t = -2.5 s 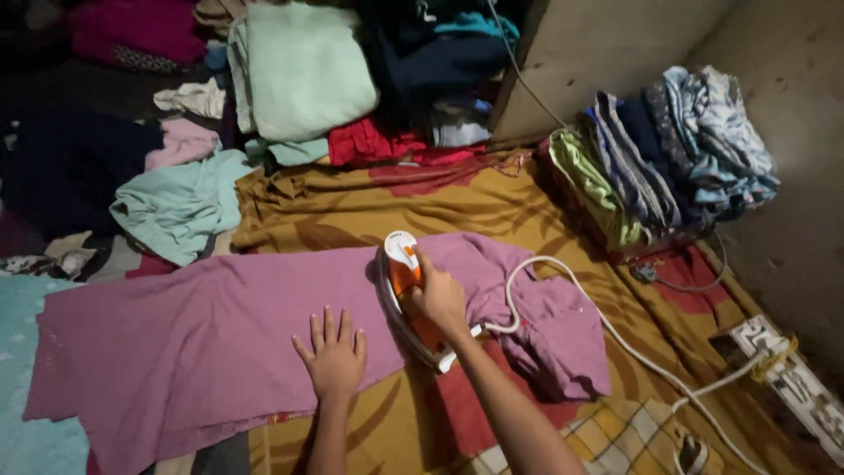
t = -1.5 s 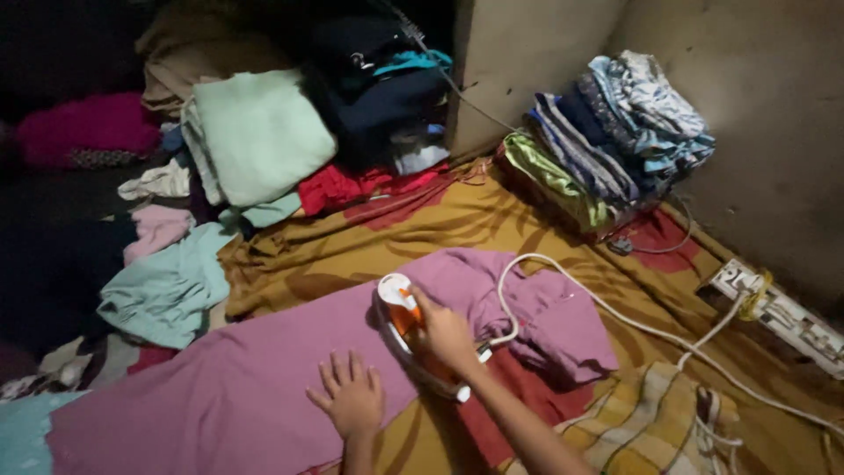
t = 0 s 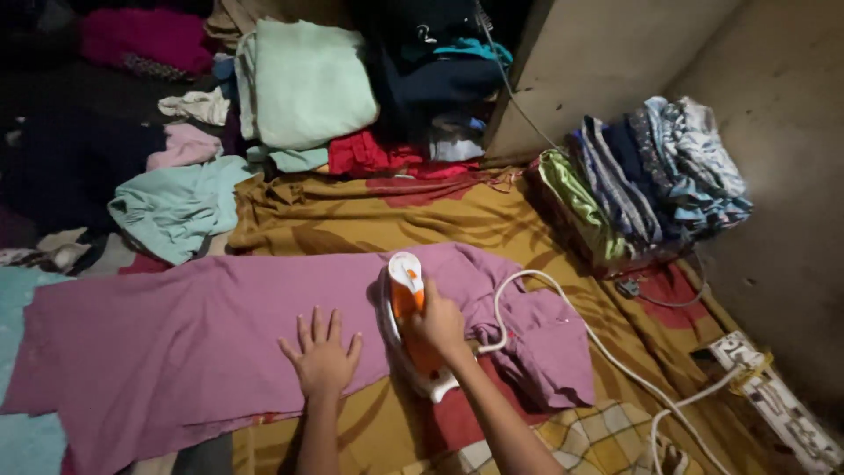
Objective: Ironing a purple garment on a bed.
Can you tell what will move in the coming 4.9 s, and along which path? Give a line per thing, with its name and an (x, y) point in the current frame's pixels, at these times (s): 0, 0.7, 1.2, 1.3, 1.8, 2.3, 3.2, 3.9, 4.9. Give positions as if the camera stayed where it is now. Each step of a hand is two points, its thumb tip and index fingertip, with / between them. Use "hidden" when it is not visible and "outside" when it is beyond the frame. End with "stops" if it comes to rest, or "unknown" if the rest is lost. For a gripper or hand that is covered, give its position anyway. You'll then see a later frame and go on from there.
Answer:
orange and white iron: (415, 326) (416, 307) (419, 320) (423, 324) (411, 298) (417, 308) (431, 284) (458, 325) (468, 282)
right hand: (416, 308)/(427, 285) (412, 287)/(432, 287) (422, 302)/(437, 296) (425, 308)/(441, 302) (415, 281)/(431, 277) (421, 294)/(437, 285) (436, 265)/(447, 261) (472, 313)/(481, 296) (482, 265)/(490, 260)

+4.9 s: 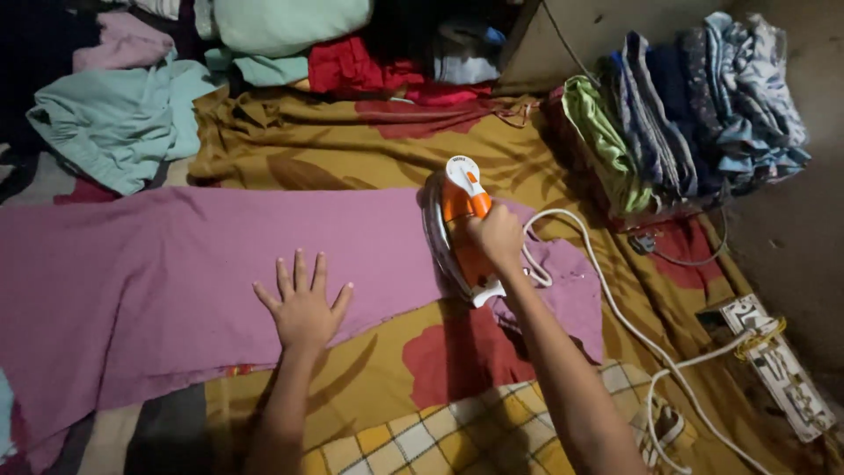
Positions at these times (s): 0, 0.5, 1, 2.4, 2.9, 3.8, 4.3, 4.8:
orange and white iron: (463, 234) (465, 228) (471, 223) (526, 261) (549, 292) (532, 224) stops
left hand: (347, 288)/(320, 254) (430, 267)/(422, 236) (430, 283)/(423, 248) (442, 279)/(432, 244) (439, 284)/(431, 248) stops
right hand: (480, 217)/(490, 212) (480, 215)/(490, 212) (486, 212)/(498, 208) (544, 251)/(553, 235) (570, 287)/(581, 273) (545, 216)/(554, 210) stops

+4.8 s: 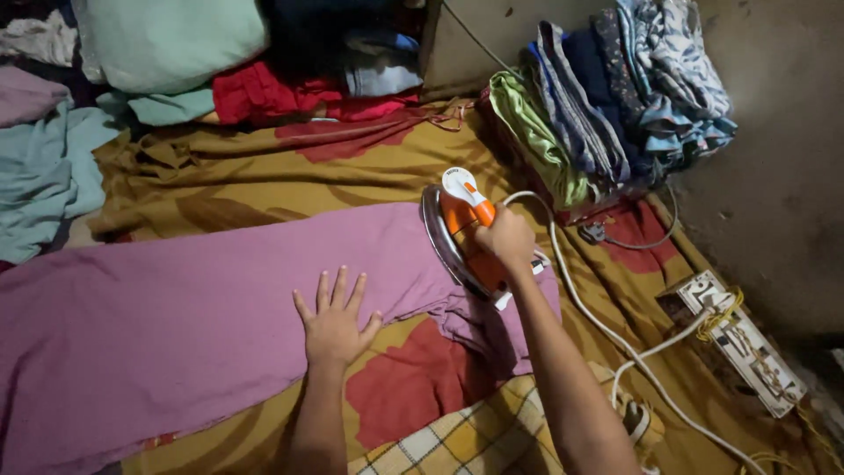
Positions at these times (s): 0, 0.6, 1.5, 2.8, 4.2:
orange and white iron: (470, 236) (471, 242) (475, 259) (445, 268) (429, 229)
right hand: (486, 228)/(494, 215) (486, 231)/(498, 217) (492, 247)/(498, 231) (452, 257)/(458, 242) (440, 216)/(455, 216)

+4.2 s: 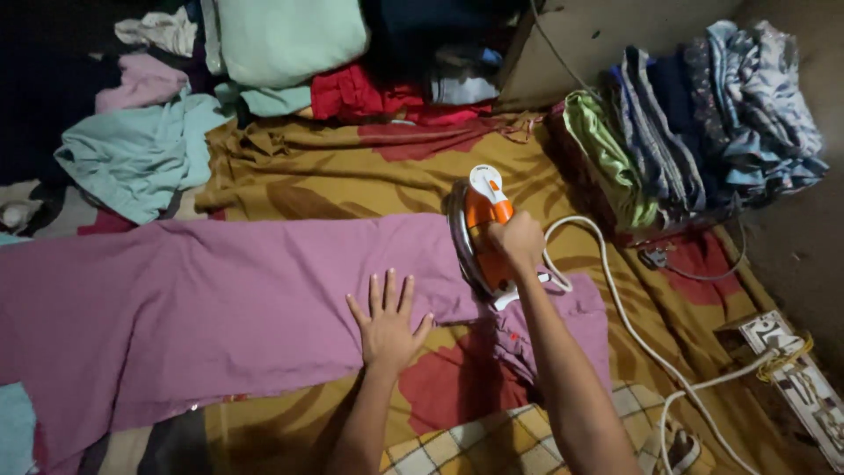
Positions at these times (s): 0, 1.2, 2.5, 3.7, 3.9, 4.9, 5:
orange and white iron: (485, 235) (447, 286) (425, 260) (418, 261) (415, 271) (375, 136) (361, 117)
left hand: (429, 317)/(410, 278) (398, 297)/(385, 271) (380, 301)/(365, 267) (375, 303)/(367, 268) (375, 303)/(366, 268) (376, 305)/(367, 277) (379, 307)/(370, 282)
right hand: (498, 223)/(512, 224) (463, 274)/(470, 259) (437, 248)/(447, 244) (431, 253)/(443, 245) (430, 265)/(443, 256) (398, 166)/(406, 148) (390, 159)/(398, 146)

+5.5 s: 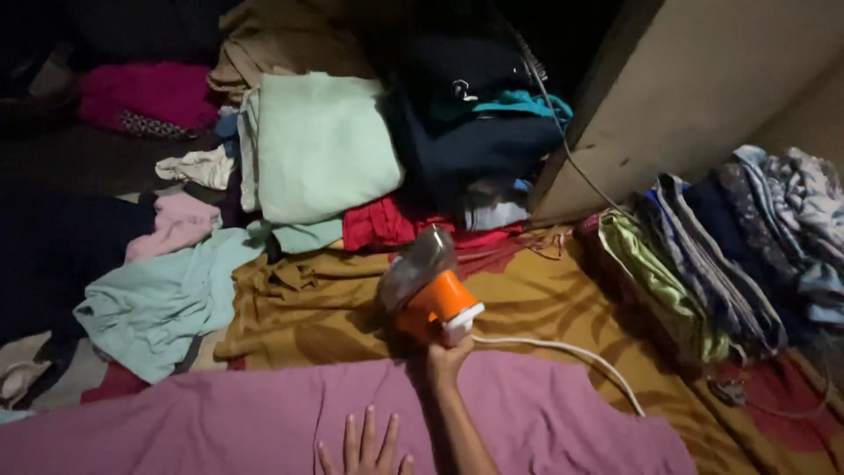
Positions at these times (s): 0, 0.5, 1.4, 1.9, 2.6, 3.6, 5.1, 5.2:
purple garment: (336, 433) (336, 433) (336, 433) (336, 433) (332, 458) (309, 467) (315, 462) (315, 462)
left hand: (408, 450)/(395, 415) (413, 441)/(397, 400) outside/(286, 451) outside outside outside outside/(153, 474) outside
right hand: (430, 326)/(439, 314) (425, 347)/(445, 326) outside/(642, 450) outside/(664, 455) outside outside outside/(370, 434) (372, 467)/(381, 421)

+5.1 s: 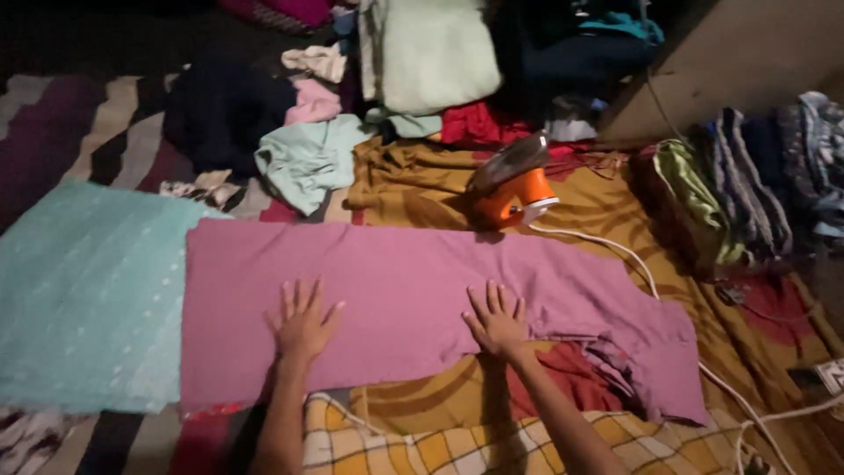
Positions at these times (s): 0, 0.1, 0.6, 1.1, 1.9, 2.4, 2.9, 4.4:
orange and white iron: (514, 185) (514, 185) (514, 185) (517, 177) (597, 157) (554, 294) (544, 284) (553, 287)
left hand: (343, 310)/(321, 280) (341, 309)/(316, 281) (479, 299)/(464, 260) (486, 300)/(470, 261) (471, 282)/(459, 249) (484, 278)/(454, 237) (474, 272)/(449, 244) (510, 311)/(493, 277)
right hand: (461, 315)/(467, 286) (469, 307)/(476, 280) (527, 253)/(541, 243) (521, 206)/(525, 197) (629, 163)/(629, 164) (545, 269)/(551, 260) (550, 254)/(560, 262) (557, 274)/(568, 262)

